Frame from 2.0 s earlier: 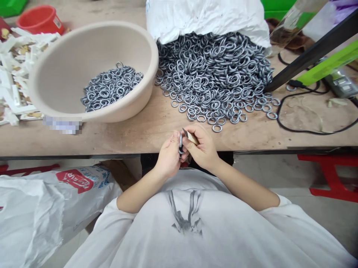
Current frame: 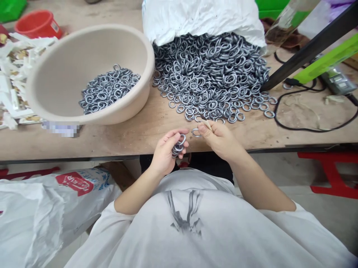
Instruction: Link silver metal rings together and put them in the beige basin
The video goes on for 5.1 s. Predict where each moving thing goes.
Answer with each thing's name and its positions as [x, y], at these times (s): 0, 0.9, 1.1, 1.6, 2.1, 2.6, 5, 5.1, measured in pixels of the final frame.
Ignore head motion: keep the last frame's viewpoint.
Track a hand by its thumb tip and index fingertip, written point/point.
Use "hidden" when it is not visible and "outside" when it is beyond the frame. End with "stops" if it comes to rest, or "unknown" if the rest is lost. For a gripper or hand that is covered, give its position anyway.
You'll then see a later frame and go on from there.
small knife with cream handle: [208, 125] [194, 133] [193, 132] [191, 133] [189, 146] [190, 147] hidden [216, 138]
silver metal ring: [196, 132] [182, 140] [183, 142] [185, 140] [181, 139] [180, 139] hidden hidden
left hand: [183, 132]/[186, 133] [183, 130]/[181, 144] [185, 131]/[183, 146] [183, 130]/[182, 148] [180, 129]/[178, 146] [180, 130]/[178, 147] [195, 124]/[188, 98] [195, 120]/[194, 104]
right hand: [196, 125]/[198, 136] [182, 136]/[184, 135] [182, 137]/[183, 136] [185, 137]/[186, 139] [180, 148]/[192, 153] [181, 150]/[192, 154] unknown

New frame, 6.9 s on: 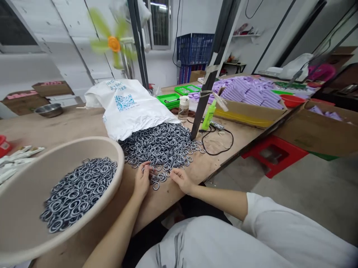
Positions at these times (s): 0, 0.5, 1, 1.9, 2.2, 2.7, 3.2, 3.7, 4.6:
small knife with cream handle: [171, 174] [173, 175] [172, 172] [161, 164] [160, 166] [162, 162] [159, 168] [158, 162] [158, 164]
bunch of silver metal rings: [144, 170] [149, 171] [151, 170] [154, 168] [155, 166] [157, 166] [144, 165] [151, 165] [150, 167]
right hand: [170, 173]/[174, 180] [172, 172]/[173, 180] [170, 170]/[171, 176] [157, 165]/[165, 171] [155, 170]/[165, 174] [156, 165]/[159, 165] [162, 168]/[163, 169] [152, 165]/[153, 161] [151, 165]/[160, 170]

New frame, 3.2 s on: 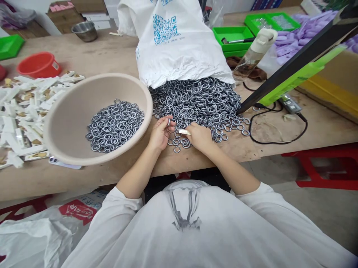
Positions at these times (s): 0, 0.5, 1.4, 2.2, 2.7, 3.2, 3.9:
small knife with cream handle: [183, 132] [187, 126] [186, 129] [194, 120] [182, 128] [193, 123] [183, 131]
bunch of silver metal rings: [170, 124] [177, 127] [176, 128] [175, 130] [166, 127] [179, 130] [176, 134]
left hand: [169, 118]/[171, 117] [180, 121]/[177, 125] [179, 119]/[175, 124] [180, 121]/[175, 125] [166, 118]/[167, 120] [183, 123]/[180, 134] [181, 126]/[177, 134]
right hand: [186, 133]/[187, 134] [179, 127]/[180, 123] [179, 127]/[185, 136] [189, 117]/[192, 127] [180, 131]/[181, 131] [182, 123]/[179, 123] [181, 128]/[185, 135]

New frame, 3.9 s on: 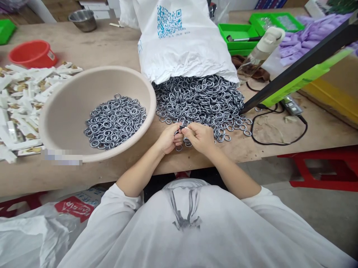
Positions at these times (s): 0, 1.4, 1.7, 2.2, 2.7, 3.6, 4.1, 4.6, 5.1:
small knife with cream handle: [186, 130] [190, 124] [194, 126] [188, 131] [191, 119] [194, 122] [188, 128] [197, 119] [183, 129]
bunch of silver metal rings: [178, 132] [180, 135] [180, 133] [179, 136] [171, 129] [178, 133] [179, 134] [185, 140] [169, 128]
left hand: [184, 124]/[180, 133] [187, 121]/[183, 131] [185, 119]/[181, 131] [187, 121]/[180, 130] [176, 115]/[175, 125] [187, 120]/[182, 130] [187, 124]/[181, 130] [193, 130]/[184, 136] [172, 119]/[172, 116]
right hand: [184, 126]/[187, 133] [179, 127]/[180, 123] [185, 125]/[188, 132] [182, 131]/[190, 140] [183, 121]/[188, 121] [184, 121]/[183, 128] [184, 128]/[190, 136] [192, 119]/[197, 131] [182, 130]/[182, 128]

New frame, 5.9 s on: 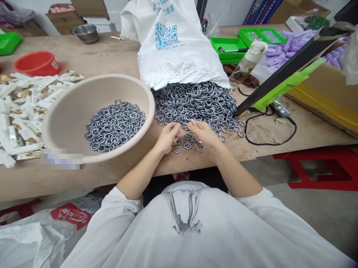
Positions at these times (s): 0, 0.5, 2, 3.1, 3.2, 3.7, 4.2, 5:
small knife with cream handle: [194, 124] [192, 129] [193, 126] [194, 126] [190, 128] [187, 132] [184, 131] [202, 129]
bunch of silver metal rings: [176, 137] [180, 138] [179, 136] [178, 136] [178, 138] [177, 137] [174, 137] [167, 126]
left hand: [184, 122]/[180, 128] [188, 127]/[182, 132] [186, 125]/[183, 137] [185, 123]/[181, 136] [185, 125]/[182, 135] [184, 123]/[180, 135] [184, 124]/[179, 135] [169, 119]/[172, 128]
right hand: [186, 123]/[192, 130] [184, 129]/[185, 129] [189, 127]/[185, 127] [183, 129]/[184, 127] [179, 131]/[181, 128] [182, 132]/[188, 140] [181, 130]/[187, 139] [194, 129]/[198, 134]

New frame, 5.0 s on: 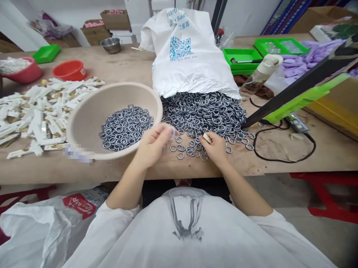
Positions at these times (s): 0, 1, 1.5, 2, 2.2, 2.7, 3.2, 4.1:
small knife with cream handle: [207, 138] [221, 145] [220, 143] [204, 137] [202, 137] [202, 132] [198, 137] [198, 137]
left hand: [173, 128]/[175, 136] [185, 133]/[186, 122] [190, 134]/[191, 133] [197, 138]/[198, 139] [192, 134]/[192, 137] [191, 137]/[189, 134] [190, 136]/[186, 132] [193, 139]/[188, 138]
right hand: [199, 137]/[203, 142] [215, 145]/[215, 146] [212, 141]/[211, 144] [196, 135]/[197, 138] [196, 138]/[197, 140] [193, 131]/[194, 134] [187, 137]/[191, 139] [191, 133]/[189, 137]

